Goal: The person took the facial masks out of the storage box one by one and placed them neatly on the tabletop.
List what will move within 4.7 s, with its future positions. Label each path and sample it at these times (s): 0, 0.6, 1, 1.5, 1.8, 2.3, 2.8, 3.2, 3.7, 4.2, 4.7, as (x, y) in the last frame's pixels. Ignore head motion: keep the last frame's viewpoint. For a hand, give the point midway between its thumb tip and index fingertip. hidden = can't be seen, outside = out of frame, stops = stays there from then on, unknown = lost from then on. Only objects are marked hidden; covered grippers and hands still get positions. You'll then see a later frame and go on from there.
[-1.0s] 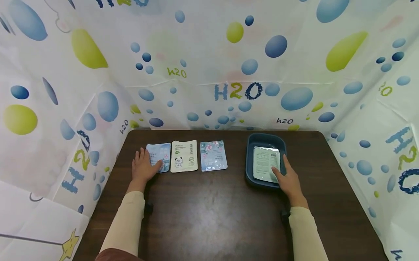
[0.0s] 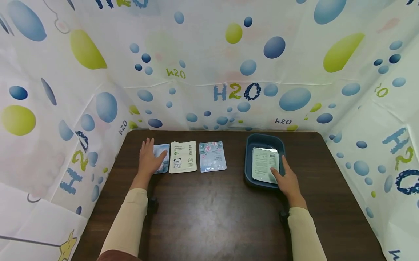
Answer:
left hand: (154, 145) (161, 140) (166, 137) (175, 134) (181, 133) (191, 131) (202, 134) (210, 134) (220, 135) (232, 139) (241, 145)

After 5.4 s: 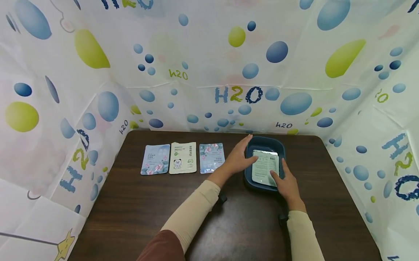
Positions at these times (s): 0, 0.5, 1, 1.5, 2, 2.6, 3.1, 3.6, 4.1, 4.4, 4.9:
left hand: (250, 146) (255, 146) (257, 149) (257, 153) (258, 156) (259, 156) (262, 160) (265, 163) (263, 160) (263, 158) (258, 153)

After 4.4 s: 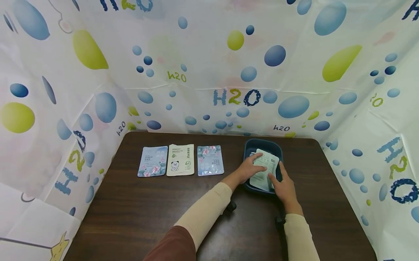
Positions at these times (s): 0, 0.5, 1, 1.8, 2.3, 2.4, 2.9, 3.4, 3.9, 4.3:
pale green facial mask packet: (264, 170) (261, 165) (258, 160) (254, 152) (250, 149) (249, 148) (245, 144) (239, 138) (233, 135) (227, 134)
left hand: (260, 161) (256, 155) (251, 149) (245, 141) (241, 138) (240, 137) (235, 133) (228, 128) (222, 124) (215, 124)

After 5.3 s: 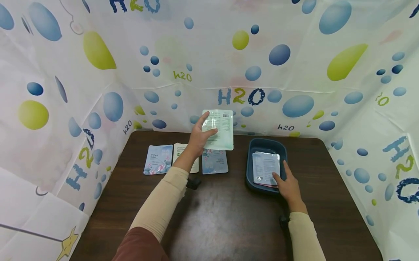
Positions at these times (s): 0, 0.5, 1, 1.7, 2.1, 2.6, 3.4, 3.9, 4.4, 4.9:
pale green facial mask packet: (218, 130) (209, 129) (200, 128) (185, 128) (178, 132) (168, 140) (163, 169) (160, 176) (156, 182) (155, 185)
left hand: (208, 120) (199, 120) (188, 120) (174, 120) (168, 123) (157, 128) (154, 157) (152, 165) (150, 174) (149, 180)

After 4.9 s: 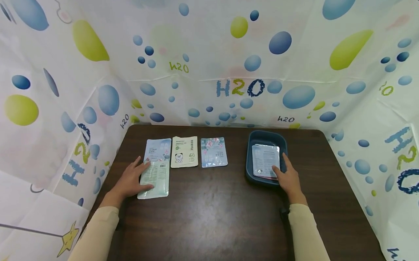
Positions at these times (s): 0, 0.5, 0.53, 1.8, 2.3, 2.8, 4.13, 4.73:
left hand: (148, 175) (147, 176) (147, 176) (143, 158) (147, 147) (151, 139) (173, 119) (187, 115)

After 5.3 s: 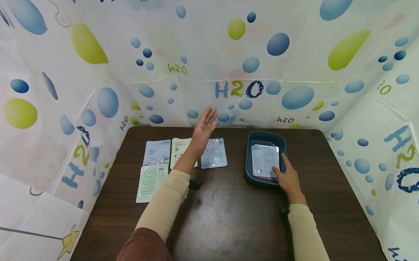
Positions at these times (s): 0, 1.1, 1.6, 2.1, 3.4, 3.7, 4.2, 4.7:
left hand: (207, 114) (243, 120) (251, 130) (257, 139) (258, 144) (257, 144) (259, 147) (261, 149)

